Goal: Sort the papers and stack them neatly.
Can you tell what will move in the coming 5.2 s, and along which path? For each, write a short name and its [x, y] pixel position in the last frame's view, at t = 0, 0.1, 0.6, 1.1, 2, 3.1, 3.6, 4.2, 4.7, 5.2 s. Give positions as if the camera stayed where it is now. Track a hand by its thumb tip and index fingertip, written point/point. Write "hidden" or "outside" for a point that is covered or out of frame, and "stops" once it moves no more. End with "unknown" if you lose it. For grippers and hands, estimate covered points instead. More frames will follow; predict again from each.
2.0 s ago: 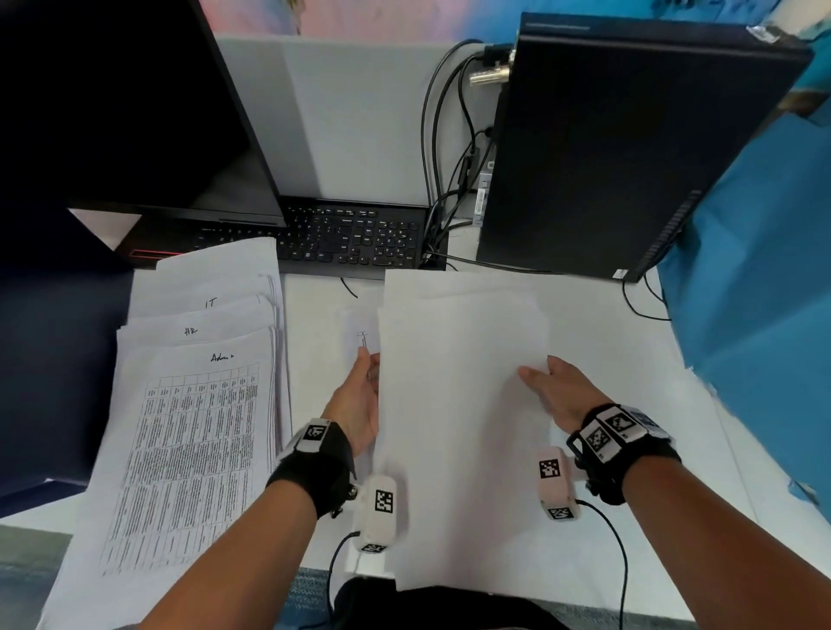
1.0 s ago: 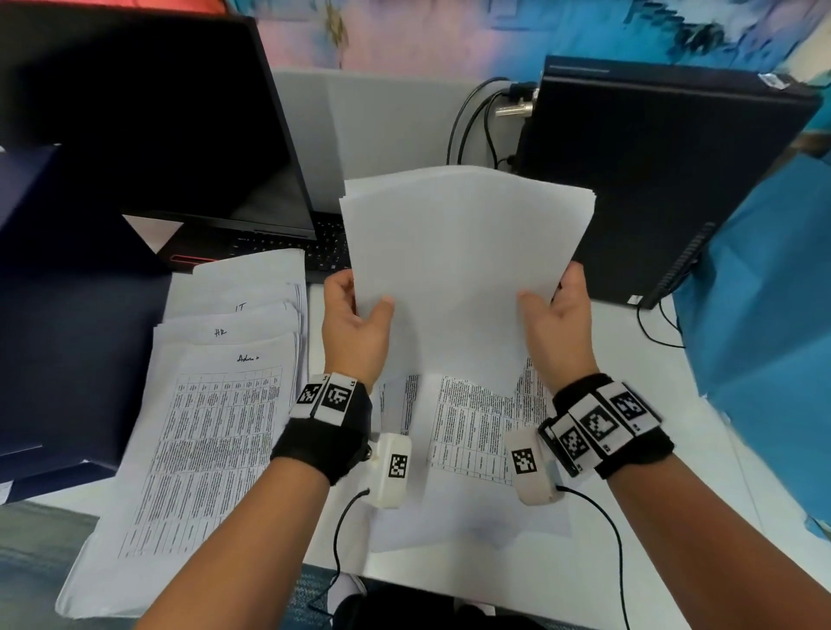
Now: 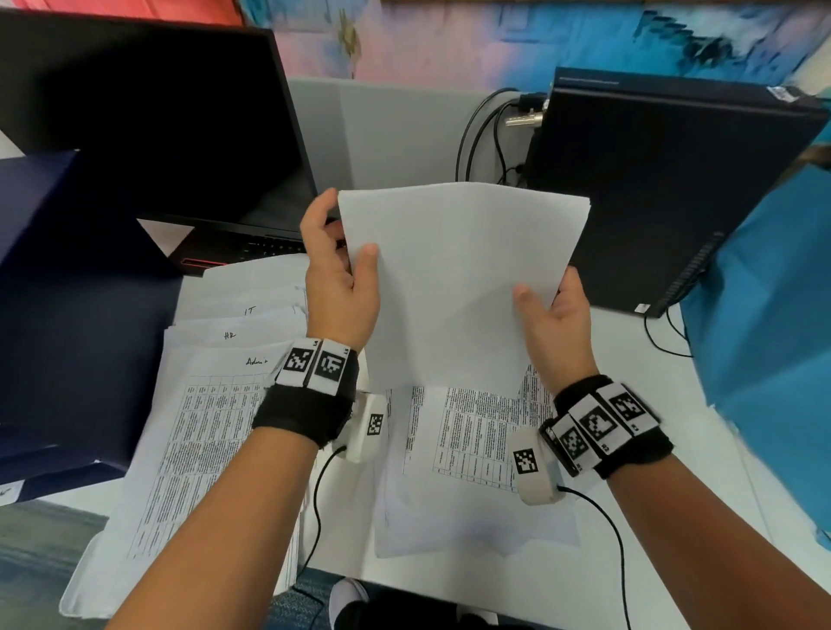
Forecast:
stack of blank white sheets: [454, 291] [458, 290] [439, 273] [391, 371] [400, 367] [402, 366] [346, 355] [276, 349] [274, 349] hidden
thick paper pile with Admin page on top: [208, 452] [208, 452] [208, 452] [208, 452] [211, 441] [214, 438] [197, 434] [172, 429] [197, 437] [222, 436]
left hand: [367, 248]/[340, 197] [379, 261]/[365, 227] [358, 268]/[356, 249] [304, 340]/[307, 329] [284, 373]/[269, 341] [263, 362]/[255, 358] [206, 365]/[204, 360] [173, 363]/[182, 331] [217, 363]/[226, 335] [301, 369]/[283, 321]
right hand: [522, 285]/[529, 267] [521, 289]/[525, 270] [495, 317]/[501, 295] [462, 365]/[464, 353] [457, 380]/[463, 372] [457, 380]/[463, 375] [404, 364]/[408, 362] [331, 364]/[326, 361] [311, 350]/[314, 342] [466, 371]/[459, 358]

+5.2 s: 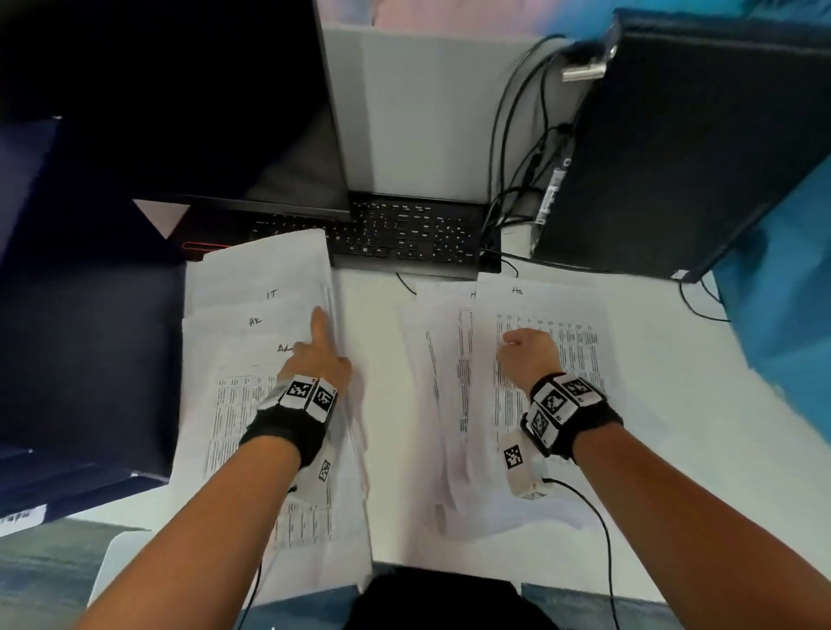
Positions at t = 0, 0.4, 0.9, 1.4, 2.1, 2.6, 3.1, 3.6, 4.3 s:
printed sheets marked HR: [556, 383] [543, 391] [542, 401] [550, 422] [552, 416] [548, 423] [550, 429] [556, 431] [545, 419]
left hand: [341, 358]/[316, 307] [477, 369]/[458, 354] [479, 384]/[456, 365] [480, 402]/[503, 398] [443, 372]/[431, 366] [439, 380]/[419, 351] [437, 353]/[424, 315] [432, 317]/[429, 308] [470, 331]/[434, 330]
right hand: [515, 350]/[503, 336] [599, 386]/[619, 363] [604, 389]/[612, 392] [593, 388]/[594, 380] [598, 387]/[608, 376] [590, 396]/[604, 394] [590, 403]/[601, 395] [596, 401]/[595, 385] [590, 383]/[589, 382]

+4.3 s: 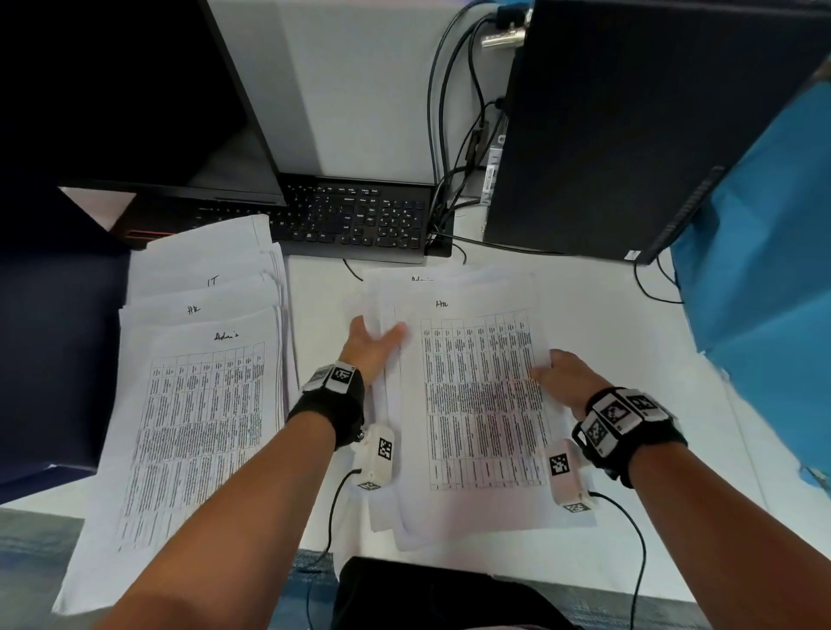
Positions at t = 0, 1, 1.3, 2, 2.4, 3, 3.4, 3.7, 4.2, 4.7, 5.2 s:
printed sheets marked HR: [480, 405] [440, 237] [434, 244] [362, 332] [383, 359] [383, 348] [288, 350] [226, 369] [233, 369] hidden hidden
printed sheet marked Admin: hidden [408, 342] [408, 342] [408, 342] [408, 342] [408, 342] [408, 342] [408, 342] [408, 342] [408, 342] [425, 380]
thick paper pile with Admin page on top: [197, 435] [197, 435] [197, 435] [197, 435] [199, 434] [205, 435] [147, 430] [103, 434] [161, 433] [172, 434] [182, 443]
left hand: [400, 317]/[371, 317] [364, 202]/[336, 184] [362, 225]/[342, 201] [262, 318]/[260, 310] [285, 364]/[238, 364] [213, 377]/[216, 385] [107, 384]/[127, 381] [60, 380]/[86, 377] [176, 375]/[188, 378] [291, 357]/[279, 362] [357, 388]/[360, 365]
right hand: [529, 368]/[532, 367] [509, 228]/[518, 202] [503, 263]/[506, 235] [416, 328]/[411, 320] [434, 354]/[434, 352] [423, 349]/[442, 341] [350, 344]/[346, 337] [287, 360]/[291, 338] [279, 377]/[266, 376] [417, 342]/[406, 346] [491, 363]/[504, 359]

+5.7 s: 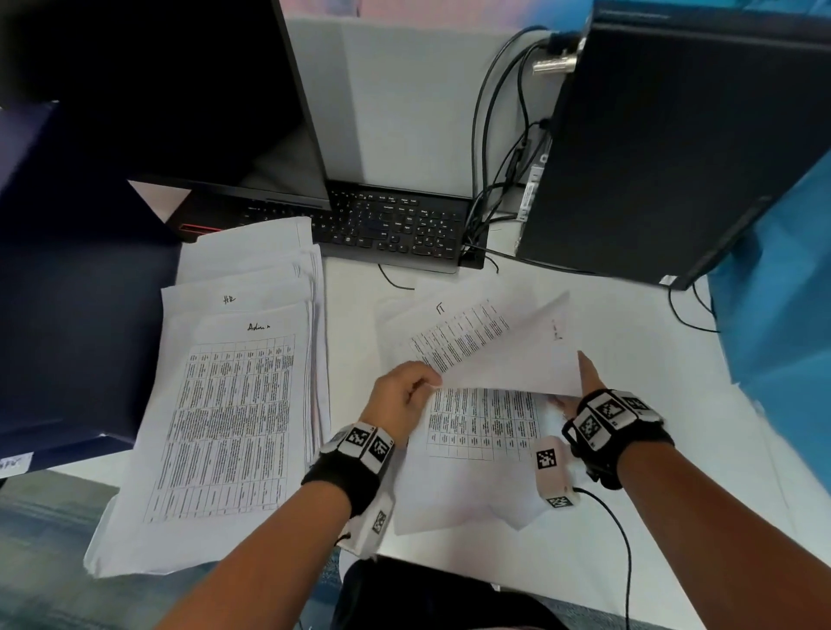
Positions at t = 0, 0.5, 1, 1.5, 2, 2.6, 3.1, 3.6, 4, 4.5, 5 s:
printed sheet marked Admin: [483, 403] [481, 393] [362, 377] [212, 424] [206, 421] hidden hidden hidden hidden hidden hidden
printed sheets marked IT: [457, 338] [457, 338] [457, 338] [457, 338] [457, 338] [468, 387] [482, 386] [497, 386] [508, 405] [503, 394] [509, 437]
left hand: [431, 385]/[443, 387] [424, 362]/[422, 357] [309, 395]/[311, 365] [209, 437]/[189, 403] [234, 443]/[203, 402] [382, 366]/[368, 354] [417, 349]/[399, 315] [421, 333]/[434, 331] [424, 326]/[416, 314] [425, 341]/[436, 338] [404, 354]/[387, 325]
right hand: [538, 363]/[540, 365] [534, 349]/[534, 348] [443, 361]/[429, 352] [321, 399]/[320, 388] [314, 396]/[319, 387] [467, 378]/[477, 365] [500, 393]/[480, 374] [516, 376]/[554, 327] [556, 361]/[556, 364] [550, 343]/[572, 340] [554, 379]/[542, 375]

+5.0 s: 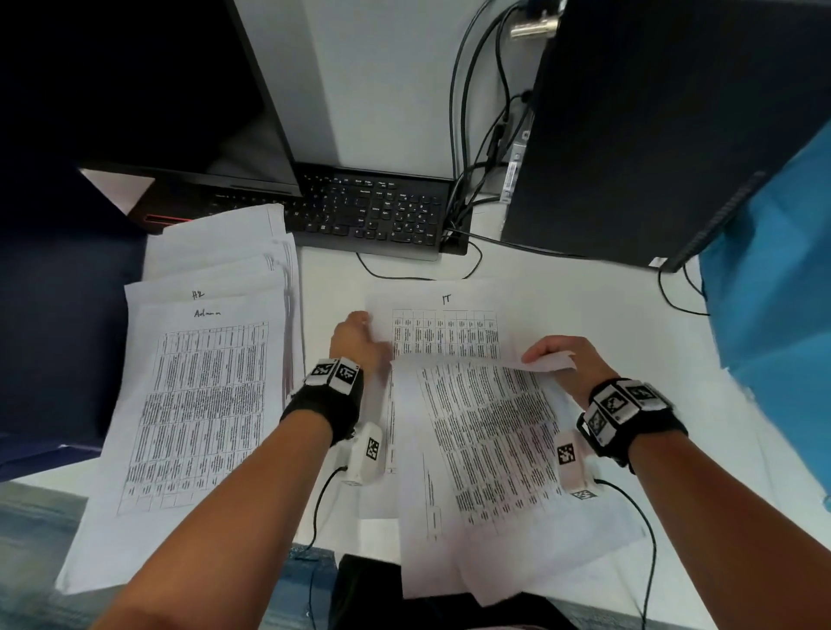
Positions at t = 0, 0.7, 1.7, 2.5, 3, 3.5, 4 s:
printed sheets marked IT: [487, 439] [488, 440] [494, 445] [482, 413] [463, 429] [420, 379] [383, 240]
left hand: [383, 348]/[366, 318] [387, 356]/[396, 329] [391, 314]/[401, 317] [393, 315]/[390, 311] [367, 310]/[364, 304] [349, 314]/[348, 300] [315, 270]/[284, 241]
right hand: [539, 369]/[527, 367] [529, 363]/[525, 359] [550, 382]/[543, 377] [534, 344]/[545, 334] [523, 363]/[515, 355] [479, 346]/[476, 343] [470, 266]/[475, 235]

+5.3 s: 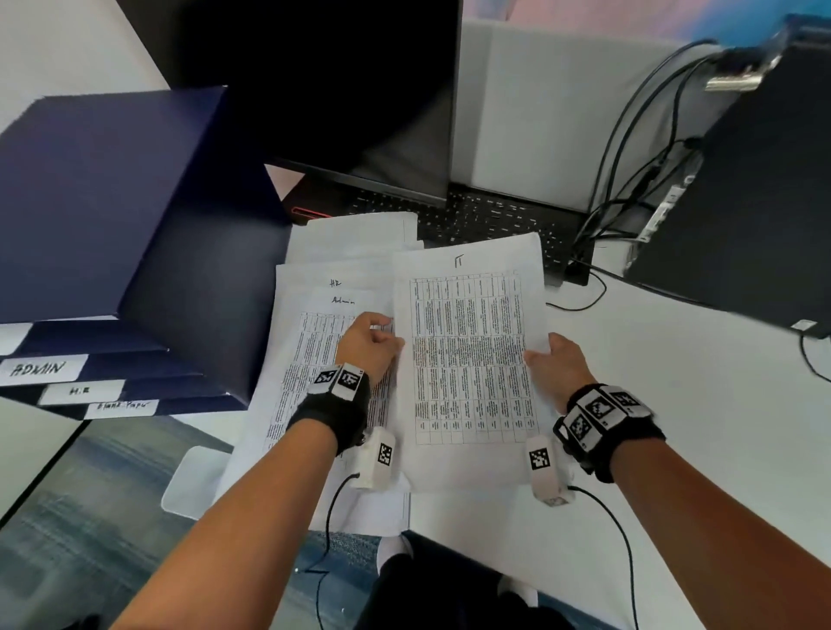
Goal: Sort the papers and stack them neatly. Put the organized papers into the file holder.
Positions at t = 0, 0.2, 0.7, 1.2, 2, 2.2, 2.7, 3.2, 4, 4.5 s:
printed sheets marked IT: [471, 361] [485, 367] [491, 368] [492, 367] [376, 333] [374, 341] hidden hidden hidden hidden
thick paper pile with Admin page on top: [318, 387] [328, 384] [329, 388] [320, 387] [311, 376] [322, 377] [340, 384] [346, 389] [344, 394] [357, 374]
left hand: [396, 337]/[388, 324] [411, 341]/[374, 330] [381, 335]/[369, 339] [309, 357]/[319, 359] [285, 321]/[278, 315] [307, 322]/[296, 315] [367, 351]/[359, 346] [336, 404]/[331, 345] [337, 405]/[319, 339] [329, 361]/[263, 309]
right hand: [535, 353]/[533, 344] [544, 362]/[542, 357] [549, 364]/[549, 363] [541, 362]/[542, 358] [415, 324]/[417, 312] [399, 336]/[396, 324] [424, 307]/[415, 309] [384, 304]/[405, 276] [378, 335]/[360, 303] [405, 360]/[401, 342]

